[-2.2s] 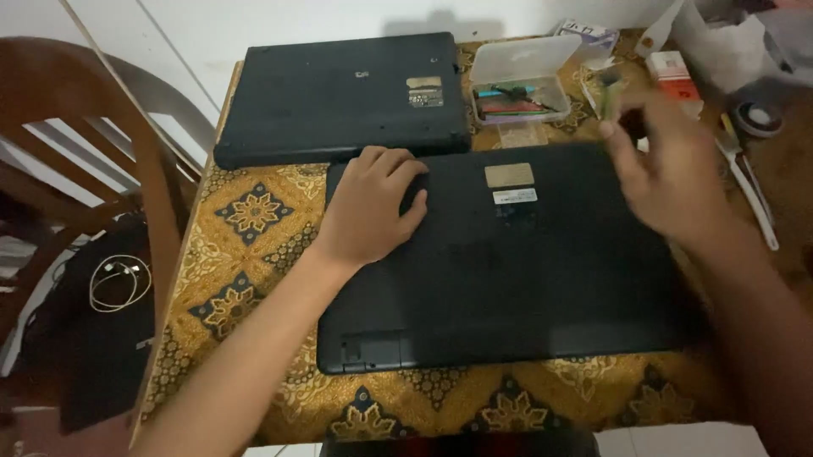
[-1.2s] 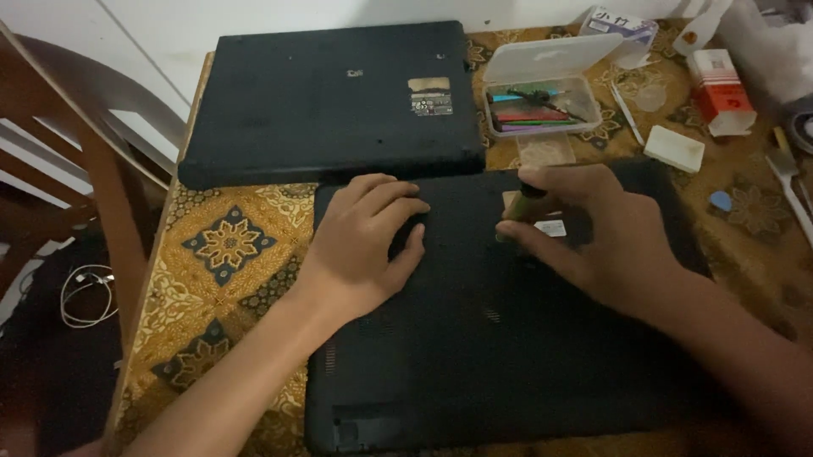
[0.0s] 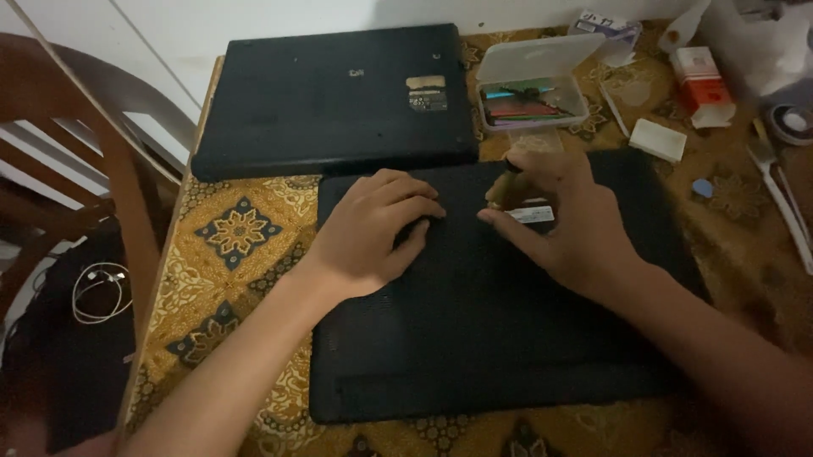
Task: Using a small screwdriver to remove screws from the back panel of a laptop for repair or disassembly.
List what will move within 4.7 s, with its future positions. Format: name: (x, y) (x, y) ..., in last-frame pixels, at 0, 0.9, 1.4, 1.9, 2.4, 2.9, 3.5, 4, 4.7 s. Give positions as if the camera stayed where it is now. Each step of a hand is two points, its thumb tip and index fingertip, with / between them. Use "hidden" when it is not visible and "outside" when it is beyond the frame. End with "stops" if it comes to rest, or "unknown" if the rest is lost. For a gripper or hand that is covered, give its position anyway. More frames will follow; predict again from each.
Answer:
right hand: (493, 224)/(521, 149) (502, 224)/(520, 149) (493, 229)/(511, 154) (498, 225)/(511, 150) stops

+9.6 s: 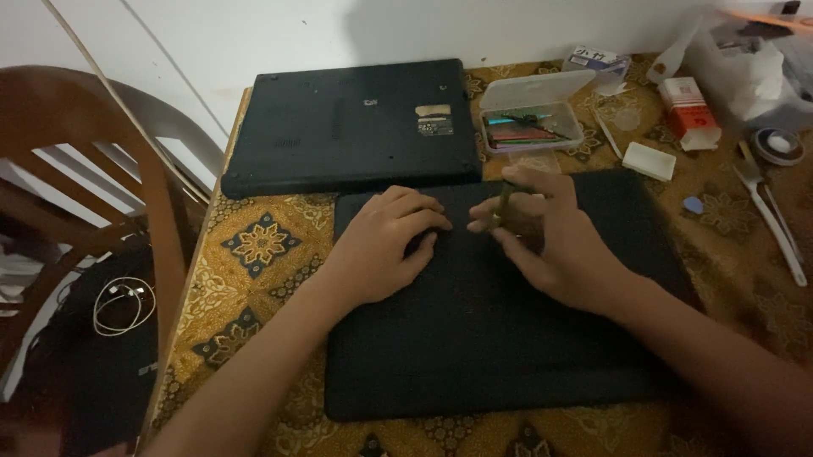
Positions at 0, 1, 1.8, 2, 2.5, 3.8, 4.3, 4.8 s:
small green screwdriver with black cap: (500, 207) (512, 196) (588, 111) (580, 112) (585, 116) (395, 155) (382, 158) (386, 155)
left hand: (436, 235)/(449, 228) (435, 236)/(450, 228) (435, 238)/(448, 227) (434, 236)/(449, 227) (434, 236)/(445, 229) (312, 181)/(338, 200) (320, 182)/(345, 196) (324, 183)/(348, 193)
right hand: (499, 241)/(504, 176) (507, 227)/(514, 158) (581, 113)/(585, 97) (557, 136)/(567, 101) (553, 151)/(579, 92) (390, 162)/(383, 114) (380, 167)/(362, 114) (373, 170)/(371, 106)

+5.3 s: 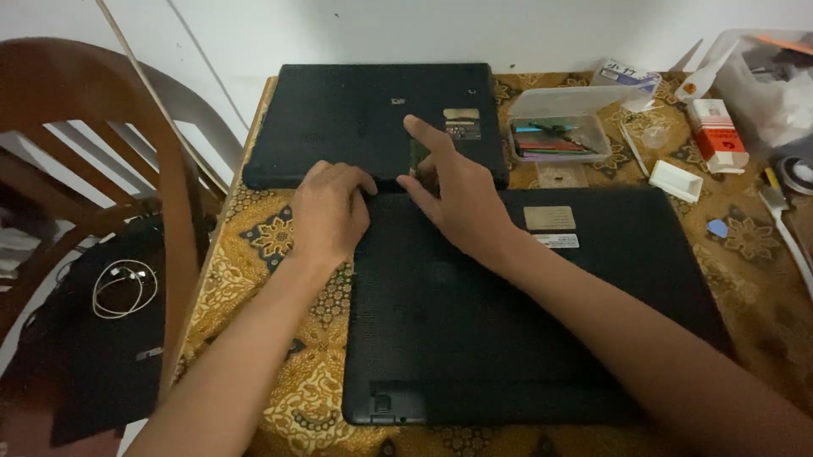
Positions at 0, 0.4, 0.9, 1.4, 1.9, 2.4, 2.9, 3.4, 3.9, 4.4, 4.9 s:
right hand: (407, 180)/(411, 123) (411, 176)/(414, 120) (400, 189)/(405, 128) (408, 187)/(406, 130) (414, 178)/(411, 118) (419, 172)/(419, 106) (409, 179)/(406, 115) stops

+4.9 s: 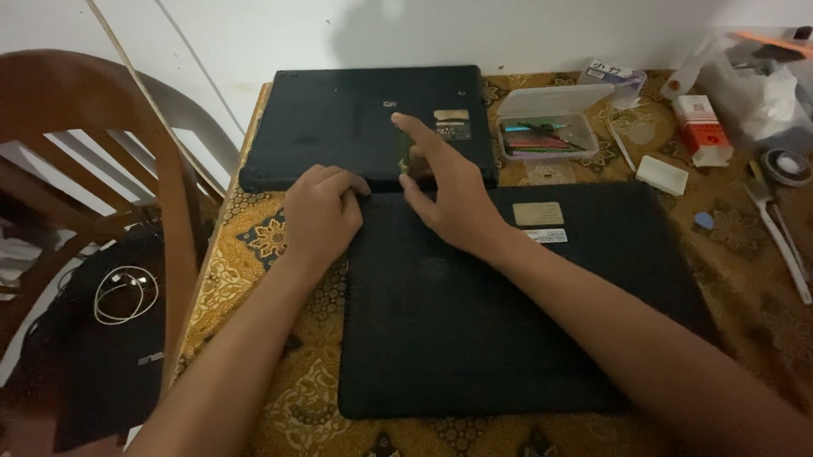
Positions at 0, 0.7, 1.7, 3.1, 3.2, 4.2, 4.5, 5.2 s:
right hand: (405, 176)/(399, 116) (395, 185)/(396, 118) (404, 175)/(398, 114) (402, 176)/(402, 114) (409, 174)/(408, 109) (411, 174)/(410, 107) (405, 173)/(403, 111) (414, 165)/(417, 100)

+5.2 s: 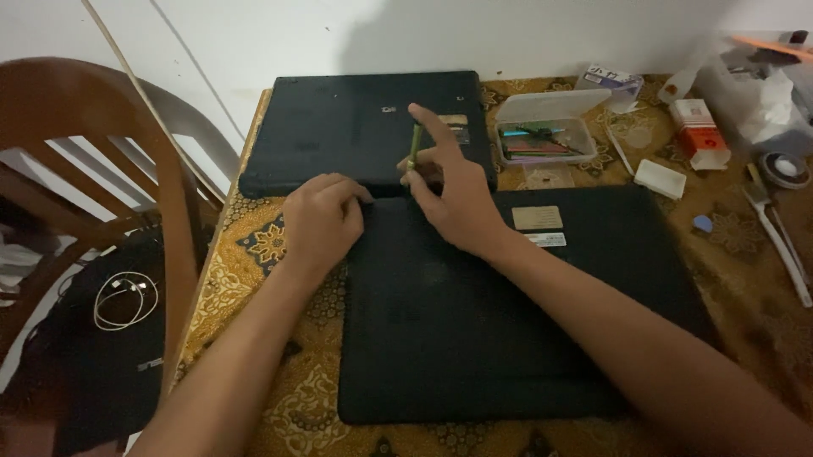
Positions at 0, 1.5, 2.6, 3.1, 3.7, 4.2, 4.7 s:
small green screwdriver with black cap: (413, 152) (575, 83) (358, 209) (353, 226) (341, 227) (356, 221) (347, 219)
left hand: (348, 187)/(367, 199) (323, 192)/(345, 192) (346, 313)/(348, 207) (345, 312)/(347, 204) (351, 311)/(350, 221) (352, 310)/(347, 205) (351, 312)/(350, 208)
right hand: (413, 171)/(416, 106) (554, 112)/(549, 88) (349, 244)/(343, 171) (339, 254)/(332, 193) (341, 258)/(322, 188) (349, 252)/(343, 181) (347, 242)/(331, 188)

